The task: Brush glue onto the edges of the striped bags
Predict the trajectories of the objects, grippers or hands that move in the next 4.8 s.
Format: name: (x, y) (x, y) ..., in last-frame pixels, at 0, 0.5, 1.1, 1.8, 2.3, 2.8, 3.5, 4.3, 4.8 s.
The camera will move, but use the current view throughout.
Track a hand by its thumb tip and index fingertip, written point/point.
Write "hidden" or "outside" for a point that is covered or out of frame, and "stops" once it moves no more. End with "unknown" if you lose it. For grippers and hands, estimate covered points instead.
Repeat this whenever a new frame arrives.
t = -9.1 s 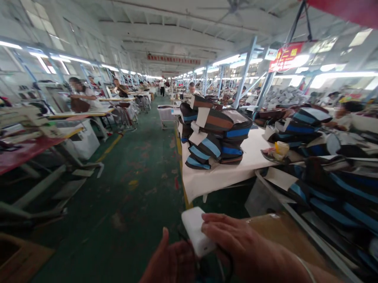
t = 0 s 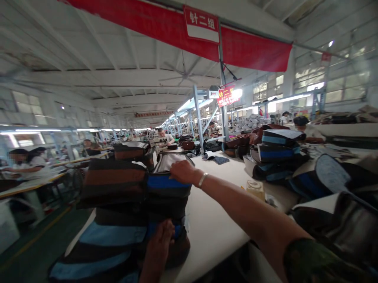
blue-striped bag with patterned lining: (170, 176) (217, 205) (213, 209) (215, 206) (214, 203) (217, 206) (216, 208) (215, 208) (214, 219)
yellow glue brush: (247, 195) (247, 195) (247, 191) (269, 202) (273, 184) (236, 177) (251, 179) (242, 182) (236, 206)
left hand: (170, 223)/(171, 223) (220, 200)/(219, 205) (217, 218)/(217, 220) (217, 212)/(218, 209) (216, 199)/(219, 196) (218, 195)/(220, 191) (218, 200)/(220, 197) (224, 212)/(229, 208) (203, 196)/(200, 192)
right hand: (171, 179)/(176, 176) (228, 214)/(232, 217) (243, 189)/(249, 189) (261, 194)/(264, 199) (261, 176)/(266, 182) (226, 174)/(229, 174) (237, 177)/(240, 178) (230, 179)/(234, 182) (232, 186)/(236, 192)

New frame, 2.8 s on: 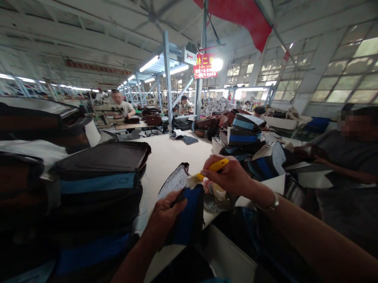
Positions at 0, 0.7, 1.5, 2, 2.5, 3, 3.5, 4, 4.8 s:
blue-striped bag with patterned lining: (182, 206) (181, 210) (180, 209) (177, 228) (181, 230) (206, 238) (206, 238) (184, 211) (168, 226)
yellow glue brush: (210, 170) (227, 171) (217, 174) (206, 204) (199, 201) (205, 165) (202, 171) (221, 190) (220, 186)
left hand: (187, 198)/(189, 188) (186, 205)/(189, 198) (193, 221)/(199, 214) (163, 201)/(159, 194) (168, 212)/(166, 200) (186, 201)/(185, 190) (185, 198)/(185, 188) (181, 178)/(179, 174) (177, 243)/(181, 241)
right hand: (204, 172)/(207, 173) (217, 175)/(221, 177) (207, 178)/(212, 182) (208, 189)/(212, 195) (204, 184)/(209, 193) (202, 165)/(205, 170) (206, 164)/(208, 167) (225, 183)/(228, 188) (224, 184)/(226, 193)

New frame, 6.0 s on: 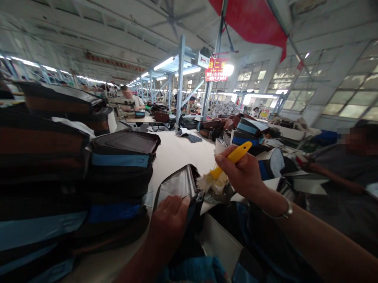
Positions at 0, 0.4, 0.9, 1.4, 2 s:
blue-striped bag with patterned lining: (178, 200) (179, 202) (178, 210) (180, 218) (184, 208)
yellow glue brush: (226, 164) (209, 179) (217, 195) (186, 208) (197, 164)
left hand: (187, 206)/(190, 200) (192, 212)/(198, 208) (169, 186)/(166, 184) (171, 202)/(164, 191) (175, 190)/(176, 184)
right hand: (214, 161)/(217, 167) (202, 174)/(209, 181) (216, 175)/(222, 181) (188, 190)/(192, 198) (197, 154)/(199, 161)

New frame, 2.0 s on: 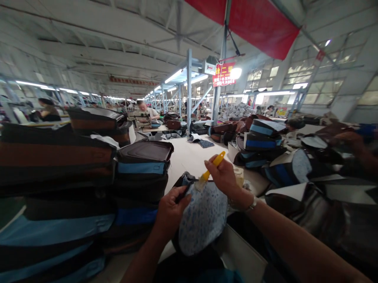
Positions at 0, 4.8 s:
blue-striped bag with patterned lining: (200, 214) (218, 160)
yellow glue brush: (210, 170) (249, 177)
dark bag with light blue stripe: (144, 160) (205, 212)
left hand: (190, 196)/(191, 190) (201, 196)/(203, 191)
right hand: (209, 161)/(212, 167) (240, 172)/(244, 178)

